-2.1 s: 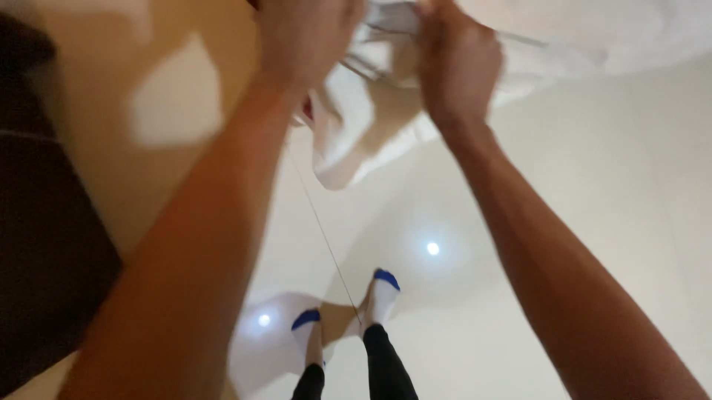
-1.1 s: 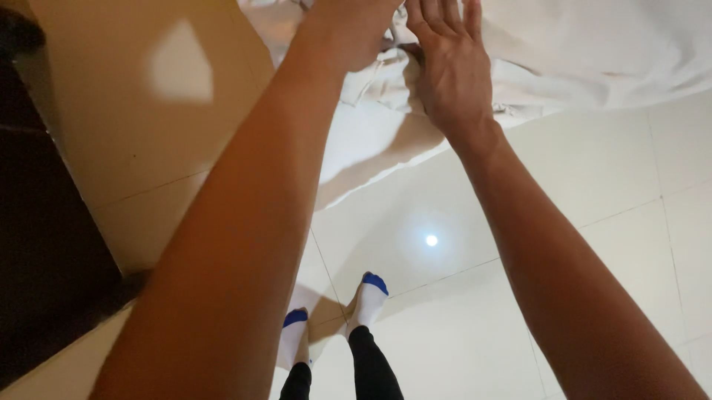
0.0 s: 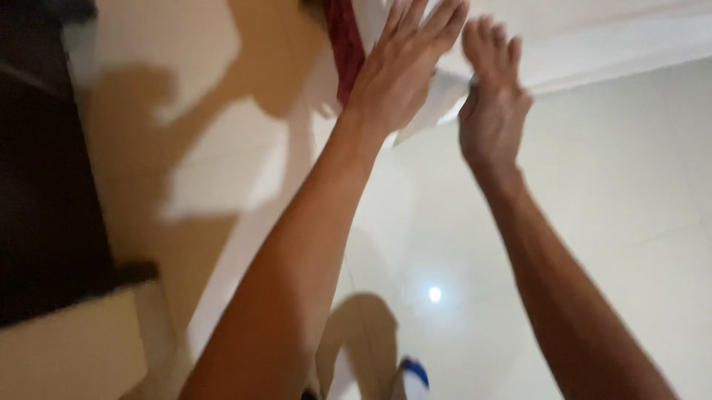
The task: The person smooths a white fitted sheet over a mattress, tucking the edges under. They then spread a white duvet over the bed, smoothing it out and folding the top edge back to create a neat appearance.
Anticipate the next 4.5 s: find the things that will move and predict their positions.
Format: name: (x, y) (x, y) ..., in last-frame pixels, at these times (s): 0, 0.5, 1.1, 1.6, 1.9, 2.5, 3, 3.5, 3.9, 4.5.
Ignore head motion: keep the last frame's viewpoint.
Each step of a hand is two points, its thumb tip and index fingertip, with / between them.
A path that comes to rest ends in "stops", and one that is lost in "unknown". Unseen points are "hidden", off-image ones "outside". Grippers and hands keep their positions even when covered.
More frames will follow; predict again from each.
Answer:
white fitted sheet: (556, 33) outside outside outside outside outside outside outside outside outside
left hand: (414, 59)/(457, 8) (400, 72)/(457, 12) (403, 49)/outside outside outside outside outside outside outside outside
right hand: (483, 68)/(467, 26) (476, 81)/(468, 27) (475, 56)/outside outside outside outside outside outside outside outside

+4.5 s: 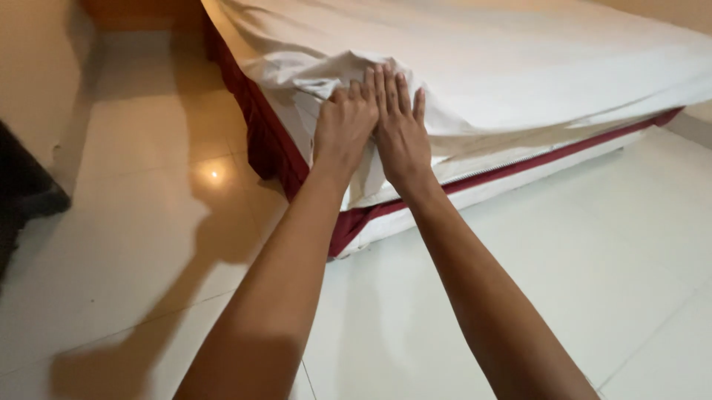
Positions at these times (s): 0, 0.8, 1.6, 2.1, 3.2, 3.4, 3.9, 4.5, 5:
white fitted sheet: (489, 56) (468, 115) (457, 137) (457, 123) (484, 126) (487, 118) (418, 32) stops
left hand: (357, 118)/(364, 74) (362, 211)/(366, 175) (359, 240)/(360, 201) (368, 175)/(370, 153) (380, 119)/(388, 101) (375, 122)/(387, 92) (389, 155)/(418, 98) outside outside
right hand: (384, 128)/(375, 75) (400, 221)/(392, 181) (395, 246)/(384, 207) (389, 181)/(392, 160) (399, 116)/(387, 97) (404, 121)/(392, 90) (410, 168)/(419, 112) outside outside

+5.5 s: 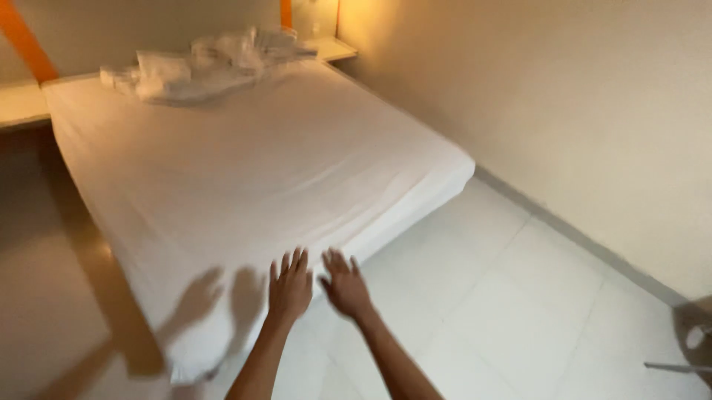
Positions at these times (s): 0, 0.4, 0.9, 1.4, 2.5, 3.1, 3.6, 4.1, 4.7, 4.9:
white fitted sheet: (256, 178) (256, 178) (256, 178) (256, 178) (308, 217) (232, 182) stops
left hand: (311, 267)/(304, 245) (357, 248)/(351, 229) (398, 221)/(389, 205) (381, 243)/(375, 230) (374, 232)/(367, 221) (382, 249)/(377, 231) (399, 235)/(385, 225) (409, 183)/(396, 173) (448, 150)/(436, 139) (452, 133)/(439, 123)
right hand: (320, 278)/(325, 253) (384, 244)/(388, 225) (411, 214)/(409, 194) (395, 222)/(391, 204) (385, 225)/(376, 215) (391, 234)/(379, 212) (409, 220)/(403, 208) (426, 167)/(421, 156) (466, 140)/(459, 130) (467, 127)/(460, 117)

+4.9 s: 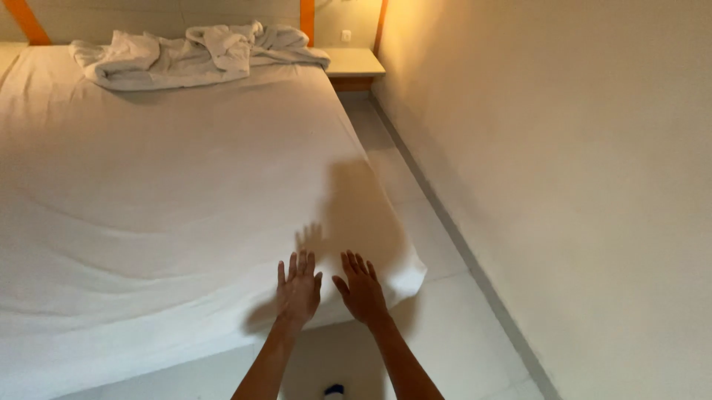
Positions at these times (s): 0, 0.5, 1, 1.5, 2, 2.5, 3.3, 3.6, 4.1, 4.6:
left hand: (318, 274)/(309, 250) (401, 202)/(390, 187) (437, 174)/(424, 161) (458, 158)/(443, 147) (439, 118)/(425, 110) (419, 66)/(405, 60) (365, 38)/(353, 34) (343, 33)/(332, 28) (324, 26)/(314, 20) (309, 27)/(303, 17)
right hand: (334, 277)/(346, 252) (416, 195)/(422, 176) (452, 168)/(454, 152) (469, 151)/(465, 137) (456, 105)/(450, 96) (426, 61)/(421, 52) (377, 28)/(371, 21) (353, 19)/(348, 10) (327, 19)/(321, 13) (319, 30)/(310, 19)

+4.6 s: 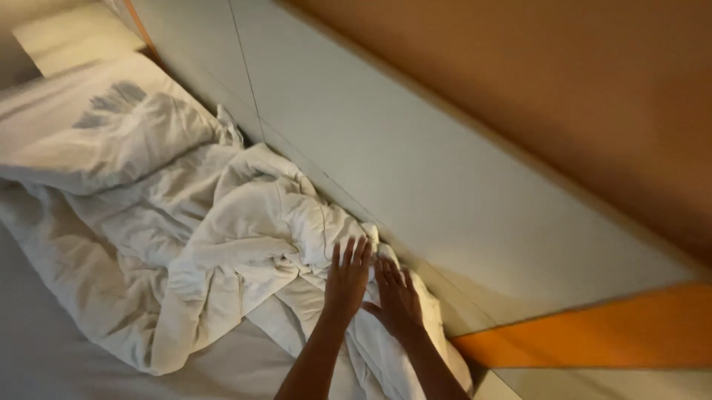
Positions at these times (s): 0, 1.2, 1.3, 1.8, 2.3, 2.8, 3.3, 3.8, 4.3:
white duvet: (222, 244) (281, 263) (285, 273) (306, 346) (303, 389) outside outside (262, 367) (246, 394)
left hand: (363, 273)/(367, 243) (352, 350)/(354, 323) (347, 371)/(352, 344) outside outside outside outside (226, 355)/(220, 326) (214, 398)/(196, 367)
right hand: (364, 304)/(380, 260) (382, 392)/(390, 349) outside/(390, 368) outside outside outside outside (228, 374)/(255, 328) (240, 393)/(217, 362)

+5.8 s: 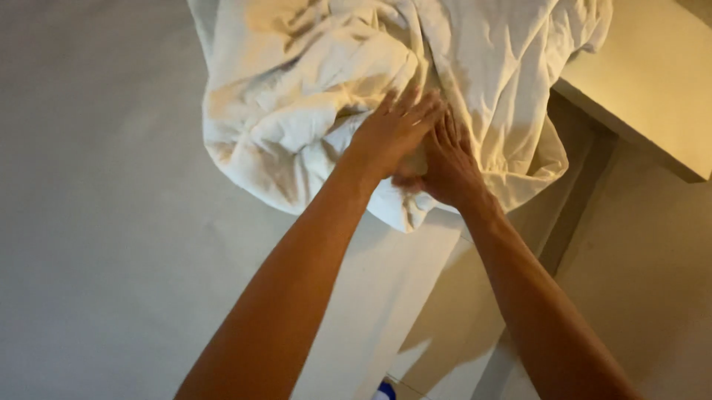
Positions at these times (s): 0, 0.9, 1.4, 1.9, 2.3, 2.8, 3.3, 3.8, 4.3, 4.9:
white duvet: (384, 83) (365, 140) (289, 154) (119, 232) (104, 273) (87, 237) (87, 237) (202, 119) (232, 94) (284, 98)
left hand: (408, 143)/(442, 102) (331, 241)/(351, 218) (289, 267)/(312, 243) (186, 325)/(213, 300) (183, 363)/(206, 338) (229, 325)/(244, 294) (282, 249)/(284, 202) (283, 104)/(266, 67) (278, 137)/(272, 92) (282, 243)/(302, 202)
right hand: (396, 183)/(430, 105) (384, 282)/(379, 240) (333, 321)/(326, 278) (219, 389)/(212, 346) outside (233, 359)/(259, 307) (298, 270)/(323, 225) (318, 111)/(346, 58) (361, 115)/(344, 77) (443, 218)/(424, 183)

